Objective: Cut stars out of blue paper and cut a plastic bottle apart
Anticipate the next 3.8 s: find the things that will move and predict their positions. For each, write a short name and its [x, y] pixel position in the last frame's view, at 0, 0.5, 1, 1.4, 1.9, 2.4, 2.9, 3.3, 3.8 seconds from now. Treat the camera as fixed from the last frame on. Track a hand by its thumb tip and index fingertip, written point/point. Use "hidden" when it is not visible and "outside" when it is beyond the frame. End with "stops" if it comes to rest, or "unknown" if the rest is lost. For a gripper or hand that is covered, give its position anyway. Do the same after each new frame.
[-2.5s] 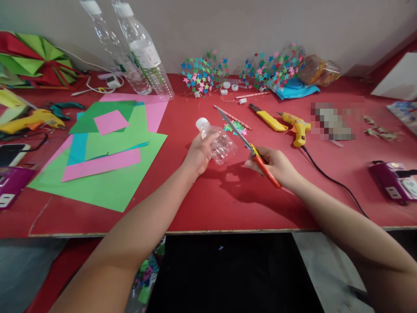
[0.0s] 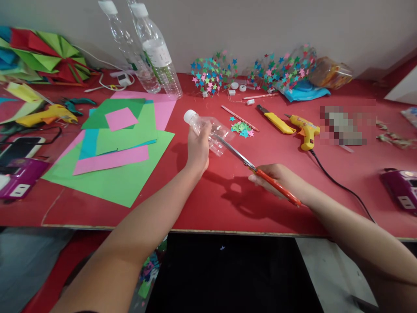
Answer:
clear plastic bottle top with white cap: [209, 132] [210, 132] [211, 131] [214, 133] [217, 135] [221, 136] stops

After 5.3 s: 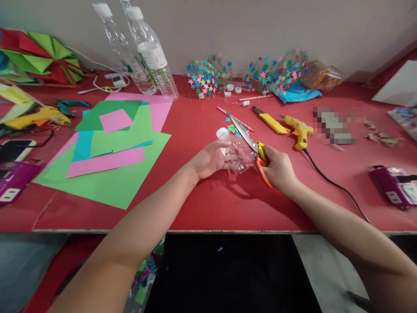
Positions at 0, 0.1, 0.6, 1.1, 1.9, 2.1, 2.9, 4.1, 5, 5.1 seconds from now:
clear plastic bottle top with white cap: [235, 152] [234, 153] [234, 154] [231, 155] [206, 137] [201, 133] [203, 134] [205, 133] [210, 134] [210, 135]
scissors with orange and yellow handles: [255, 149] [254, 150] [251, 153] [250, 153] [250, 157] [248, 165] [247, 166] [245, 167] stops
left hand: [232, 144]/[238, 146] [230, 146]/[236, 146] [227, 143]/[238, 141] [231, 146]/[239, 145] [206, 123]/[206, 127] [198, 121]/[200, 125] [207, 119]/[207, 124] [206, 122]/[205, 123] [211, 125]/[206, 125] [212, 126]/[207, 125]
right hand: [256, 161]/[267, 162] [255, 163]/[266, 163] [255, 166]/[262, 163] [254, 165]/[260, 164] [246, 177]/[261, 175] [245, 181]/[266, 182] [246, 183]/[267, 184] [239, 181]/[263, 186] stops

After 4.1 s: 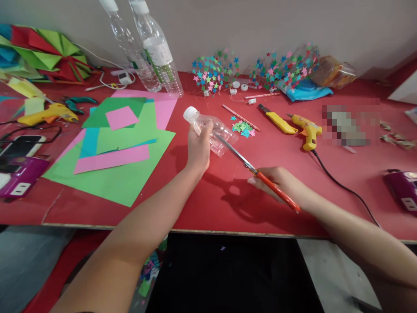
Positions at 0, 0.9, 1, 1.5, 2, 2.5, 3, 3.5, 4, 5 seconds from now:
clear plastic bottle top with white cap: [210, 131] [215, 133] [216, 133] [220, 135] [221, 136] [222, 137] [222, 136] [222, 136] [222, 136] [240, 151]
scissors with orange and yellow handles: [251, 168] [250, 165] [250, 165] [251, 165] [251, 166] [253, 165] [252, 162] [253, 163] [253, 163] [262, 146]
left hand: [211, 120]/[210, 121] [217, 123]/[212, 123] [218, 125]/[213, 123] [221, 126]/[217, 123] unknown
right hand: [245, 182]/[269, 187] [246, 181]/[266, 189] [246, 181]/[267, 189] [247, 182]/[261, 191] [246, 183]/[267, 190] [248, 182]/[264, 191] [248, 178]/[262, 187] [248, 181]/[265, 187] [248, 181]/[265, 187] [260, 162]/[270, 165]

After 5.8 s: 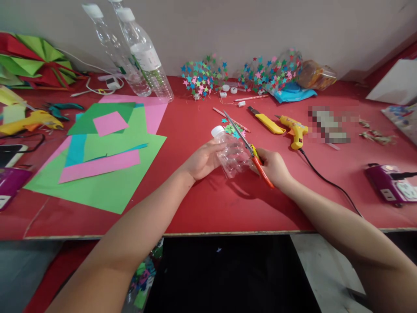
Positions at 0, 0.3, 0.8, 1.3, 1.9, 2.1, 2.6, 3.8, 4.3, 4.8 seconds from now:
clear plastic bottle top with white cap: [229, 152] [230, 152] [223, 154] [196, 137] [202, 140] [201, 140] [198, 137] [203, 136] stops
scissors with orange and yellow handles: [251, 150] [250, 152] [242, 157] [246, 163] [243, 166] [243, 164] [241, 165] [239, 167] stops
left hand: [228, 144]/[235, 141] [231, 147]/[234, 142] [230, 142]/[226, 142] [196, 125]/[195, 127] [203, 128]/[201, 129] [204, 127]/[201, 129] [201, 129]/[198, 126] [204, 131]/[199, 126] [206, 129]/[199, 126] [206, 127]/[199, 126]
right hand: [249, 162]/[260, 164] [248, 163]/[260, 164] [241, 169]/[256, 170] [245, 182]/[262, 183] [241, 183]/[260, 184] [241, 182]/[259, 184] [237, 180]/[258, 184] [236, 181]/[255, 187] stops

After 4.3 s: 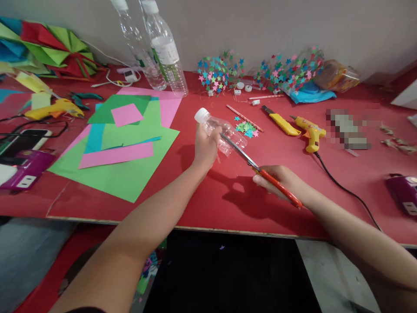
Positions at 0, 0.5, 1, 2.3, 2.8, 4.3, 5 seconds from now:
clear plastic bottle top with white cap: [220, 133] [219, 133] [224, 136] [226, 136] [227, 136] [245, 153] [247, 153]
scissors with orange and yellow handles: [253, 164] [252, 167] [252, 166] [253, 162] [254, 162] [263, 151] [261, 151]
left hand: [221, 126]/[214, 122] [221, 124]/[214, 122] [229, 125]/[221, 125] [229, 131]/[222, 124] [227, 133]/[221, 122] [251, 151]/[250, 145] [243, 147]/[251, 138]
right hand: [248, 181]/[267, 187] [247, 181]/[267, 188] [248, 180]/[270, 189] [250, 179]/[264, 186] [250, 179]/[263, 187] [259, 162]/[270, 167] [260, 161]/[267, 165]

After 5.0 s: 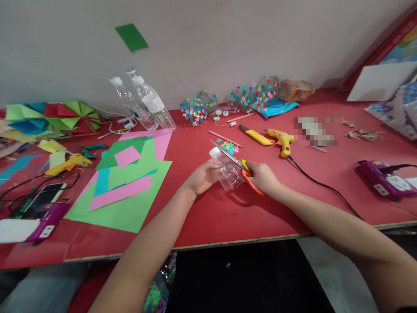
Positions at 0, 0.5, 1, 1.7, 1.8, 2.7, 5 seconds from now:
clear plastic bottle top with white cap: [225, 170] [230, 165] [227, 169] [198, 156] [198, 157] [199, 158] hidden
scissors with orange and yellow handles: [240, 164] [243, 160] [242, 164] [237, 173] [238, 175] [236, 177] [235, 178]
left hand: [221, 166]/[227, 157] [225, 161]/[231, 155] [232, 168]/[230, 157] [200, 147]/[197, 149] [198, 147]/[196, 149] [203, 148]/[199, 150] unknown
right hand: [241, 173]/[248, 175] [245, 170]/[250, 173] [245, 173]/[249, 176] [237, 190]/[256, 186] [237, 191]/[256, 188] [235, 191]/[252, 192] [230, 192]/[251, 193]

